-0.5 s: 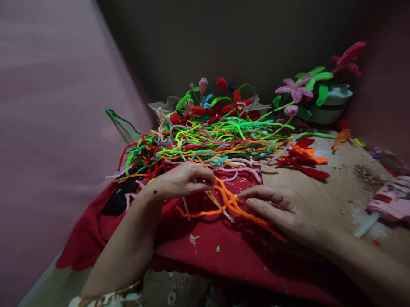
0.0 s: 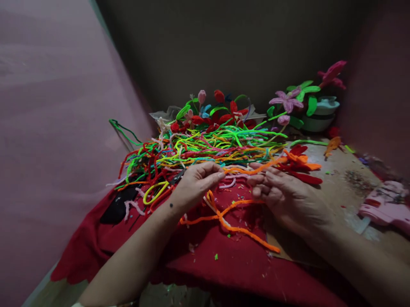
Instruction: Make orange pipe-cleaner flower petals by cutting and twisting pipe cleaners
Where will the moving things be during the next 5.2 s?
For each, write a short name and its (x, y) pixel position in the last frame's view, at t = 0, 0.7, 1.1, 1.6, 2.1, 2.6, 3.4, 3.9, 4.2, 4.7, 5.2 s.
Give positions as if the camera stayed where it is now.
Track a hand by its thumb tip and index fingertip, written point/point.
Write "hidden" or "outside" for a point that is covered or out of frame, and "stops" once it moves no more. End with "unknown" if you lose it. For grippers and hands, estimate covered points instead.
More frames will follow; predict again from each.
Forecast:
orange pipe cleaner: (255, 171) (263, 185) (265, 188) (267, 184) (264, 160) (304, 169) (286, 174) (296, 168) (294, 168) (301, 172) (311, 176)
left hand: (228, 175)/(223, 181) (240, 203)/(233, 210) (240, 201)/(235, 208) (238, 199)/(231, 205) (240, 190)/(238, 185) (248, 202)/(245, 200) (242, 197)/(240, 204) (247, 202)/(249, 199) (243, 192)/(244, 208) (242, 190)/(238, 204) (238, 180)/(244, 207)
right hand: (265, 173)/(256, 167) (286, 156)/(276, 156) (290, 152)/(275, 151) (294, 148)/(280, 147) (260, 177)/(256, 168) (251, 186)/(250, 195) (252, 186)/(260, 197) (255, 184)/(257, 194) (251, 187)/(253, 195) (252, 185)/(256, 196) (254, 190)/(254, 197)

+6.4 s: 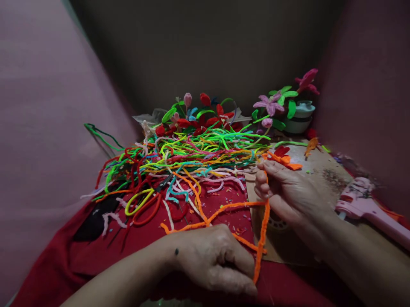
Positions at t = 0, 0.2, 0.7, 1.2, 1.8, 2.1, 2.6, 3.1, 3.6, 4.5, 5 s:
orange pipe cleaner: (265, 219) (276, 224) (272, 247) (271, 251) (277, 251) (276, 250) (276, 245) (275, 246) (282, 244) (257, 216) (211, 216)
left hand: (254, 300)/(228, 286) (253, 264)/(248, 271) (229, 200)/(234, 202) (231, 202)/(230, 208) (235, 207)/(234, 207) (236, 202)/(233, 213) (229, 204)/(220, 209) (229, 206)/(229, 211) (220, 196)/(218, 197) (270, 278)/(288, 279) (185, 235)/(219, 229)
right hand: (261, 164)/(261, 167) (256, 171)/(256, 175) (232, 200)/(243, 213) (234, 207)/(237, 218) (238, 206)/(243, 214) (237, 207)/(244, 215) (240, 202)/(247, 208) (235, 206)/(241, 214) (241, 208)/(246, 216) (260, 168)/(261, 167) (248, 187)/(244, 205)

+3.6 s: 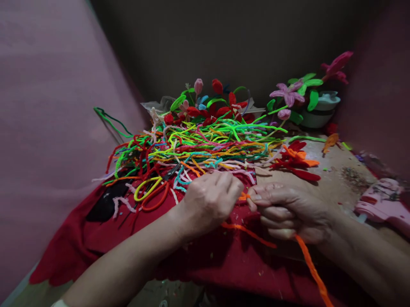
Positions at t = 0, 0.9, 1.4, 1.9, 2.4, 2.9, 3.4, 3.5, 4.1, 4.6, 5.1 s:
orange pipe cleaner: (300, 241) (271, 210) (228, 206) (264, 216) (269, 216) (266, 209) (260, 170) (260, 172) (253, 168) (253, 176) (247, 170)
left hand: (232, 187)/(229, 188) (287, 274)/(305, 277) (209, 225)/(253, 221) (254, 245)/(294, 258) (223, 185)/(249, 184) (212, 170)/(243, 163) (243, 170)/(240, 155) (263, 183)/(259, 167) (251, 167)/(251, 167) (248, 166)/(248, 167) (258, 181)/(260, 174)
right hand: (255, 202)/(260, 209) (274, 162)/(276, 160) (264, 180)/(259, 199) (270, 167)/(270, 166) (288, 161)/(286, 160) (293, 161)/(288, 160) (304, 133)/(310, 129) (297, 136)/(300, 132) (269, 163)/(265, 160) (257, 181)/(251, 173) (249, 185)/(248, 183)

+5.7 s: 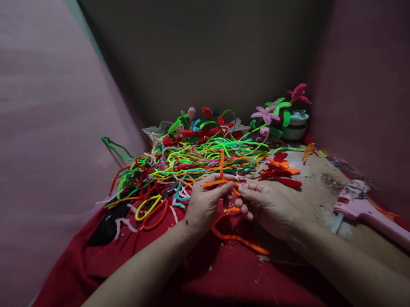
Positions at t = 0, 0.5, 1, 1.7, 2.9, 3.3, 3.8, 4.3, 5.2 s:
orange pipe cleaner: (229, 183) (231, 188) (231, 190) (230, 191) (233, 182) (236, 186) (242, 191) (231, 213) (242, 183)
left hand: (235, 183)/(235, 180) (233, 180)/(238, 191) (231, 178)/(230, 186) (234, 183)/(232, 191) (237, 186)/(235, 192) (233, 194)/(239, 195) (234, 203)/(231, 206) (235, 203)/(218, 204) (237, 190)/(232, 197)
right hand: (237, 190)/(235, 195) (236, 198)/(237, 204) (236, 200)/(243, 203) (233, 202)/(235, 198) (236, 191)/(241, 201) (239, 196)/(247, 204) (242, 201)/(241, 210) (245, 208)/(239, 214) (241, 195)/(242, 204)

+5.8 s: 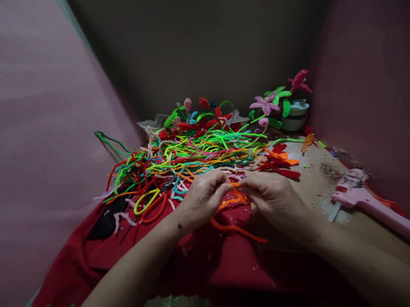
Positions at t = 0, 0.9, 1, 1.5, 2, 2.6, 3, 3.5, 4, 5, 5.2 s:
orange pipe cleaner: (237, 189) (235, 194) (236, 194) (238, 191) (239, 197) (241, 197) (241, 202) (241, 203) (247, 180) (245, 184) (242, 184)
left hand: (231, 185)/(227, 194) (228, 186)/(227, 193) (229, 187)/(228, 194) (234, 186)/(231, 193) (233, 187)/(235, 191) (241, 185)/(236, 192) (235, 191)/(235, 198) (235, 187)/(233, 193) (244, 198)/(247, 196) (237, 198)/(248, 199) (236, 192)/(238, 184)
right hand: (239, 187)/(236, 195) (235, 193)/(229, 201) (233, 196)/(226, 204) (236, 193)/(238, 201) (235, 192)/(233, 199) (235, 196)/(236, 203) (235, 202)/(238, 209) (235, 201)/(241, 206) (241, 180)/(244, 183) (242, 188)/(244, 185) (242, 187)/(244, 183)

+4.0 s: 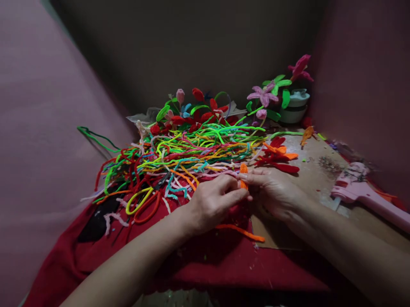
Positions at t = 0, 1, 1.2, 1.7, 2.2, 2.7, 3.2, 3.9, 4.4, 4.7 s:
orange pipe cleaner: (243, 177) (241, 182) (238, 183) (237, 183) (237, 183) (239, 184) (239, 185) (237, 193) (237, 197) (237, 196)
left hand: (240, 197)/(244, 195) (232, 198)/(244, 199) (232, 191)/(234, 183) (237, 189)/(234, 196) (239, 191)/(236, 196) (232, 188)/(238, 186) (232, 195)/(244, 196) (230, 202)/(240, 206) (234, 212)/(234, 210) (242, 228)/(238, 224)
right hand: (237, 178)/(241, 181) (238, 187)/(240, 183) (239, 185)/(240, 181) (234, 188)/(233, 184) (236, 191)/(232, 185) (237, 189)/(231, 184) (235, 196)/(235, 193) (237, 205)/(241, 206) (236, 209)/(239, 210) (238, 212)/(240, 210)

